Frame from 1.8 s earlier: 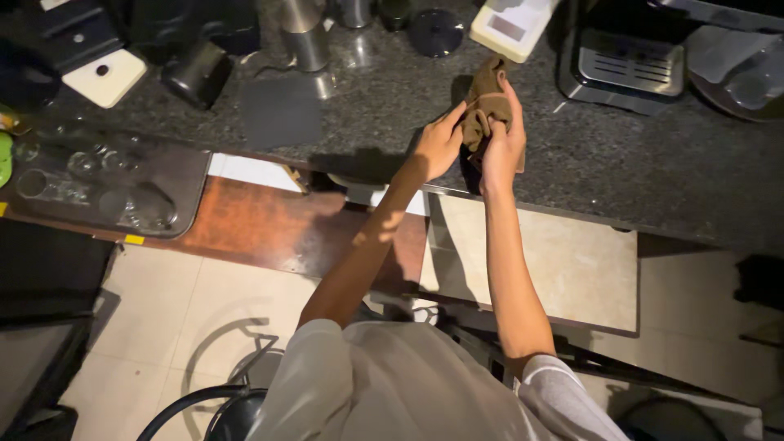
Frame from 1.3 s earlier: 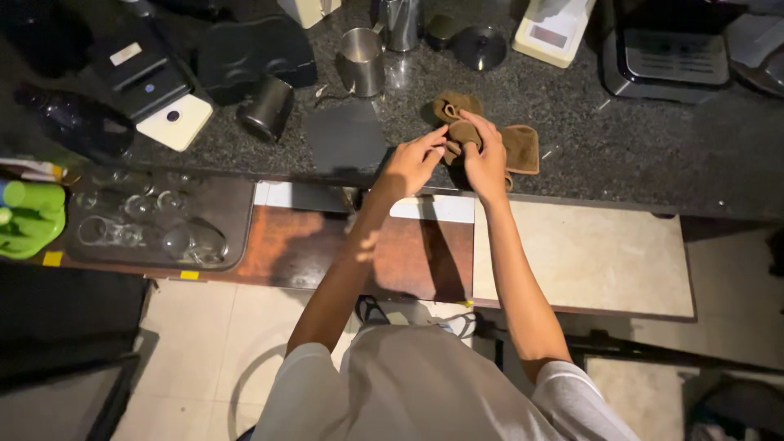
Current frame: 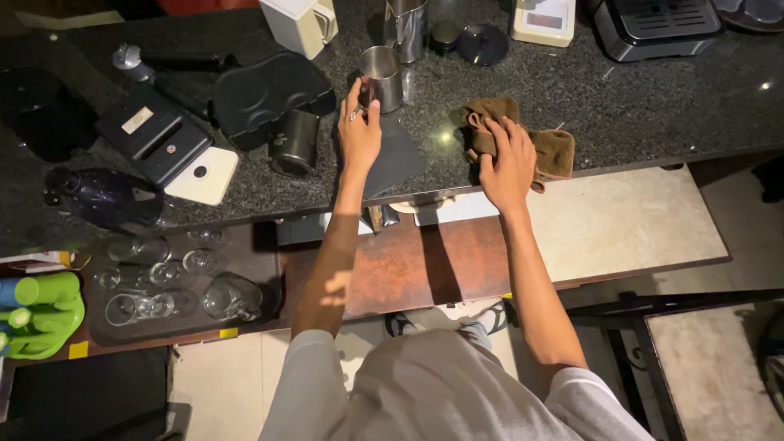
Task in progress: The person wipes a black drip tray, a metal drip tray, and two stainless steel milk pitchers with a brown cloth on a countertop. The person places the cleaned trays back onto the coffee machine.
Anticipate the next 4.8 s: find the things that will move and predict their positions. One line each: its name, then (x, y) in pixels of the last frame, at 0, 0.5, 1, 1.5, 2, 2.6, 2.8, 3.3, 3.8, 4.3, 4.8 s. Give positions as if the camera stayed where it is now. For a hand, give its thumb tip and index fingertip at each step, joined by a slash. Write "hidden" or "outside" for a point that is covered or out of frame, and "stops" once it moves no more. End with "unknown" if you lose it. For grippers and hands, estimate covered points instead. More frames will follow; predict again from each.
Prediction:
small steel pitcher with thin spout: (382, 77) (381, 77) (392, 93) (393, 99) (386, 128) (387, 117) (391, 110) (401, 118) stops
left hand: (374, 106)/(358, 83) (370, 104)/(370, 88) (358, 104)/(366, 102) (345, 111)/(361, 103) (356, 118)/(363, 110) (338, 105)/(350, 96) (341, 107)/(350, 99) (346, 109)/(355, 99) (348, 137)/(326, 120) (396, 108)/(362, 83) (425, 7)/outside
right hand: (489, 155)/(490, 121) (488, 156)/(491, 121) (488, 156)/(491, 121) (488, 159)/(489, 123) (488, 159)/(490, 125) (486, 162)/(488, 127) (485, 161)/(488, 126) (485, 160)/(488, 125) (496, 139)/(496, 107) (499, 122)/(499, 95) (491, 120)/(498, 88)

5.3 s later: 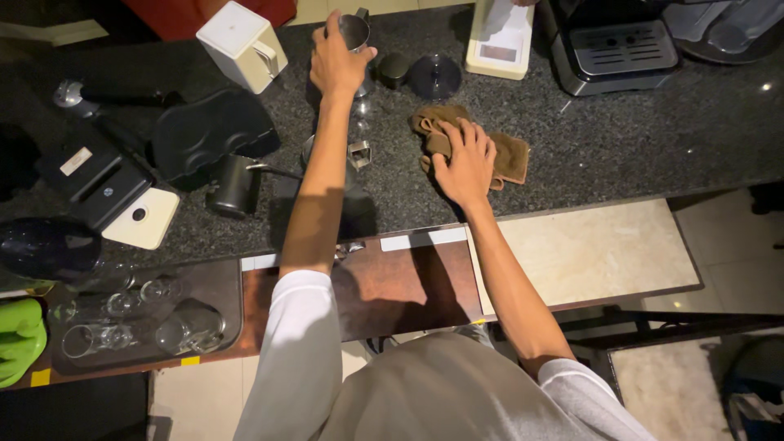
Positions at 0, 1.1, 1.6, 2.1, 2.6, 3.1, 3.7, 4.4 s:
brown cloth: (468, 146) (468, 155) (562, 163) (628, 165) (647, 142) (621, 163) (606, 151) (617, 165)
large steel milk pitcher: (354, 47) (391, 32) (489, 97) (564, 122) (591, 135) (568, 125) (565, 134) (573, 142)
left hand: (372, 52)/(333, 9) (336, 44)/(353, 24) (458, 84)/(477, 73) (552, 115)/(555, 149) (595, 136)/(587, 139) (573, 124)/(574, 130) (570, 138)/(567, 143) (590, 148)/(552, 125)
right hand: (436, 157)/(444, 123) (457, 162)/(447, 141) (580, 177)/(581, 143) (638, 186)/(664, 140) (677, 143)/(665, 118) (633, 173)/(647, 140) (638, 149)/(621, 134) (646, 167)/(654, 125)

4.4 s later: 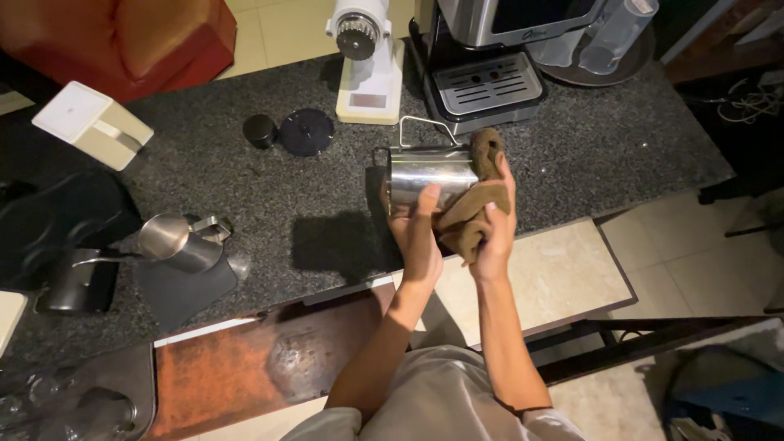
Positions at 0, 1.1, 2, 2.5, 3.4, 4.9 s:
brown cloth: (475, 198) (460, 177) (450, 193) (457, 195) (476, 177) (475, 197)
large steel milk pitcher: (430, 179) (409, 181) (407, 177) (410, 172) (424, 183) (418, 175)
left hand: (433, 190)/(402, 166) (420, 194)/(384, 175) (415, 191)/(382, 171) (417, 186)/(385, 168) (442, 202)/(397, 172) (419, 182)/(417, 166)
right hand: (490, 203)/(501, 156) (481, 167)/(462, 131) (466, 199)/(474, 148) (479, 199)/(462, 186) (500, 170)/(483, 140) (496, 193)/(482, 166)

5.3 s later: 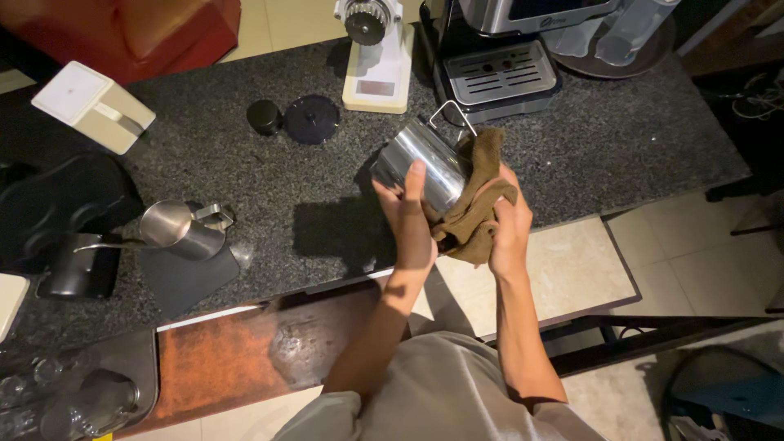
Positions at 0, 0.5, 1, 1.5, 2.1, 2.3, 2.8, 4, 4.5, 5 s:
brown cloth: (478, 200) (486, 196) (517, 155) (517, 156) (519, 171) (518, 167) (501, 173) (515, 177) (510, 247) (529, 255)
large steel milk pitcher: (420, 168) (432, 177) (457, 183) (460, 185) (467, 191) (468, 190) (448, 189) (458, 188) (454, 201) (483, 214)
left hand: (420, 169)/(391, 155) (455, 186)/(403, 160) (485, 200)/(428, 146) (475, 189)/(429, 138) (490, 207)/(441, 144) (492, 205)/(437, 140) (460, 192)/(426, 144) (467, 187)/(432, 153) (461, 198)/(433, 182) (484, 208)/(455, 196)
right hand: (501, 194)/(488, 164) (504, 178)/(494, 146) (530, 125)/(516, 100) (547, 115)/(517, 111) (517, 117)/(513, 126) (522, 113)/(509, 124) (504, 139)/(499, 128) (545, 148)/(529, 140) (537, 227)/(527, 210) (555, 235)/(551, 214)

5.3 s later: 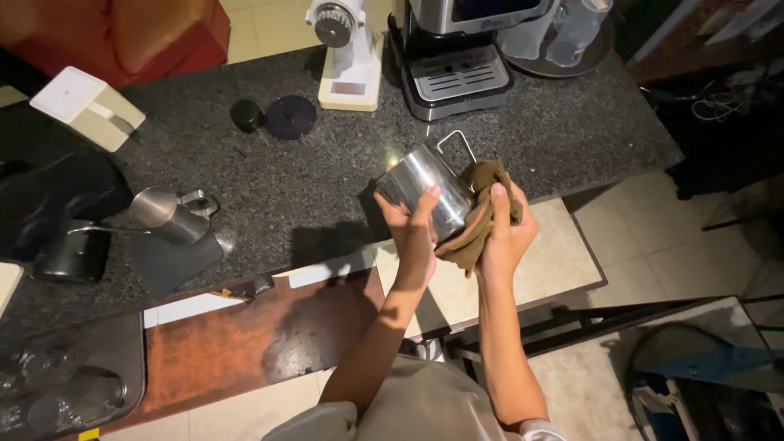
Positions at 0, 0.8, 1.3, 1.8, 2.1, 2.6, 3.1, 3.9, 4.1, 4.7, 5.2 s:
brown cloth: (483, 214) (417, 183) (381, 205) (366, 203) (379, 186) (370, 191) (377, 190) (341, 213) (337, 214) (362, 183) (350, 179)
large steel milk pitcher: (426, 192) (367, 199) (340, 182) (337, 190) (340, 200) (328, 200) (322, 203) (301, 174) (304, 176) (320, 197) (311, 189)
left hand: (433, 186)/(403, 173) (371, 197)/(352, 162) (337, 180)/(324, 162) (336, 188)/(327, 174) (338, 199)/(330, 163) (322, 197)/(317, 164) (317, 200)/(312, 164) (291, 172)/(287, 157) (294, 168)/(291, 161) (314, 197)/(305, 166) (308, 185)/(296, 157)
right hand: (498, 187)/(497, 174) (417, 148)/(413, 140) (391, 198)/(401, 166) (368, 183)/(387, 145) (373, 146)/(366, 140) (375, 150)/(371, 155) (390, 149)/(382, 160) (351, 203)/(364, 182) (351, 206)/(358, 183) (362, 147)/(355, 139) (345, 150)/(348, 129)

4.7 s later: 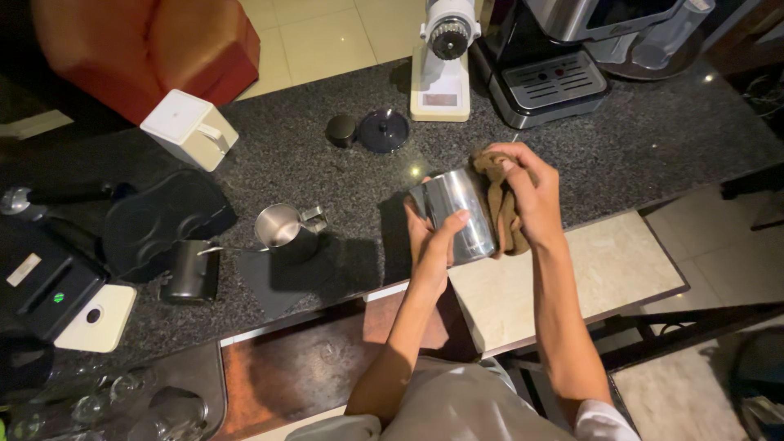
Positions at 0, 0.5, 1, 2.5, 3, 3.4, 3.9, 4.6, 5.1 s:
brown cloth: (501, 200) (493, 196) (483, 218) (499, 221) (491, 214) (490, 201) (493, 203) (514, 198) (494, 198)
large steel milk pitcher: (457, 216) (448, 208) (437, 177) (452, 188) (444, 183) (445, 185) (452, 189) (475, 202) (459, 210)
left hand: (462, 215)/(431, 184) (454, 204)/(425, 176) (441, 178)/(415, 167) (460, 196)/(421, 163) (452, 187)/(414, 161) (437, 187)/(416, 161) (452, 185)/(425, 157) (460, 208)/(443, 162) (440, 201)/(432, 163)
right hand: (505, 164)/(491, 156) (493, 167)/(487, 147) (492, 210)/(496, 177) (488, 208)/(500, 176) (478, 216)/(486, 183) (476, 214)/(479, 175) (473, 216)/(491, 171) (519, 185)/(525, 136) (498, 213)/(505, 155)

